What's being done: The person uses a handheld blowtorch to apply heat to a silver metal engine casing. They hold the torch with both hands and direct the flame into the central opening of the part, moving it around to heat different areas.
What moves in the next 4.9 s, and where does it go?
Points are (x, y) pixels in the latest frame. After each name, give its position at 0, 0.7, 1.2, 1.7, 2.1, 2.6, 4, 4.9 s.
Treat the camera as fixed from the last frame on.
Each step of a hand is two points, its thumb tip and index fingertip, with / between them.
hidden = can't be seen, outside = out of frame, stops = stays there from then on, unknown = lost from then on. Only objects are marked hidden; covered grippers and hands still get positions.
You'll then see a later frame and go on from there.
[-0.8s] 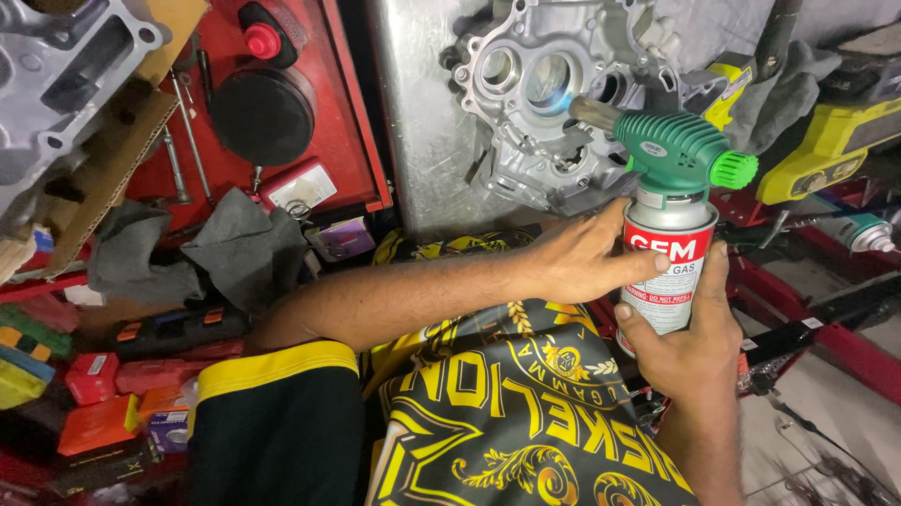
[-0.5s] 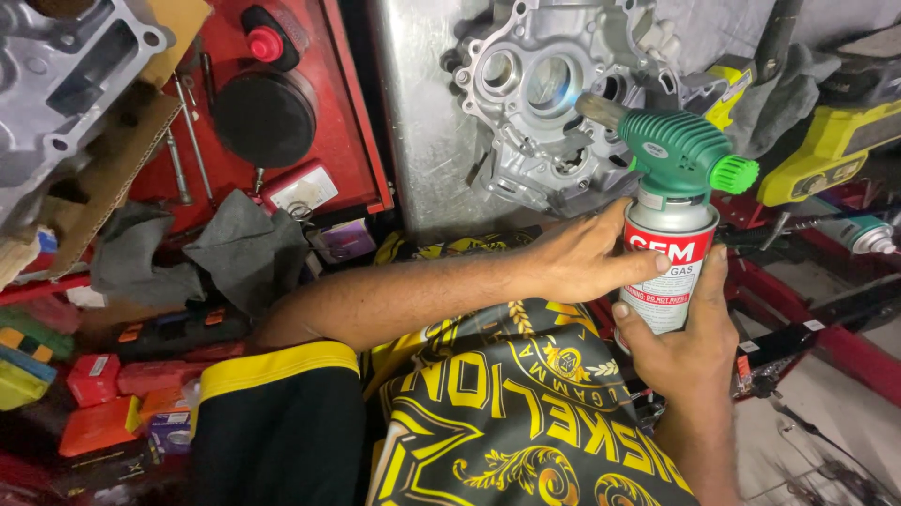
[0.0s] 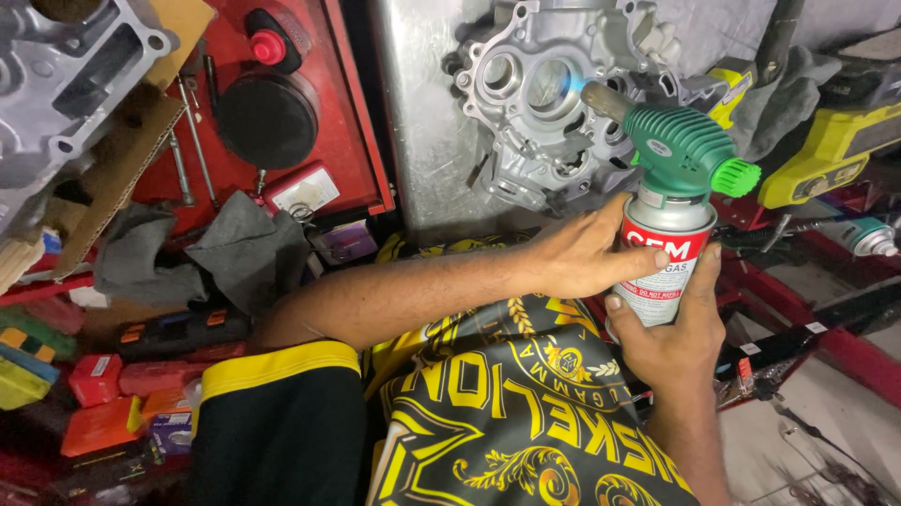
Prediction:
butane blowtorch with green head: (669, 225) (663, 213) (661, 207) (655, 208) (655, 212) (663, 217) (672, 246) (666, 240)
left hand: (663, 255)/(645, 219) (664, 250)/(637, 210) (657, 247)/(632, 204) (657, 250)/(627, 203) (659, 254)/(627, 211) (668, 261)/(638, 217) (677, 292)/(681, 257) (306, 207)/(286, 198)
right hand: (617, 296)/(716, 251) (606, 283)/(704, 242) (600, 279)/(697, 235) (605, 283)/(698, 231) (613, 288)/(702, 231) (627, 293)/(709, 227) (634, 319)/(722, 263) (612, 310)/(715, 270)

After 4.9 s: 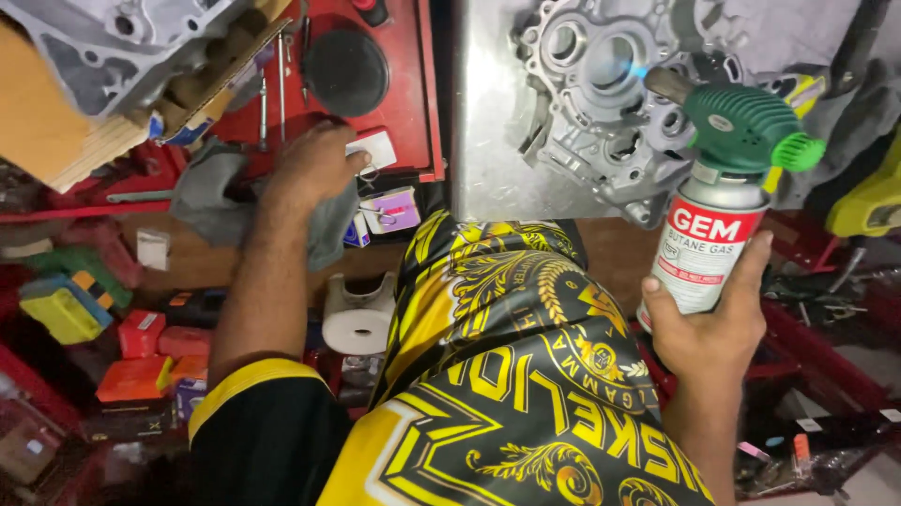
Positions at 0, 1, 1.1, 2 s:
butane blowtorch with green head: (718, 208) (705, 191) (705, 191) (712, 181)
small red and white box: (369, 150) (277, 140) hidden hidden
left hand: (365, 157)/(349, 149) (258, 146)/(254, 164) (249, 159)/(230, 144) (273, 114)/(260, 95)
right hand: (652, 282)/(769, 240) (644, 258)/(753, 219) (645, 259)/(749, 219) (646, 254)/(763, 212)

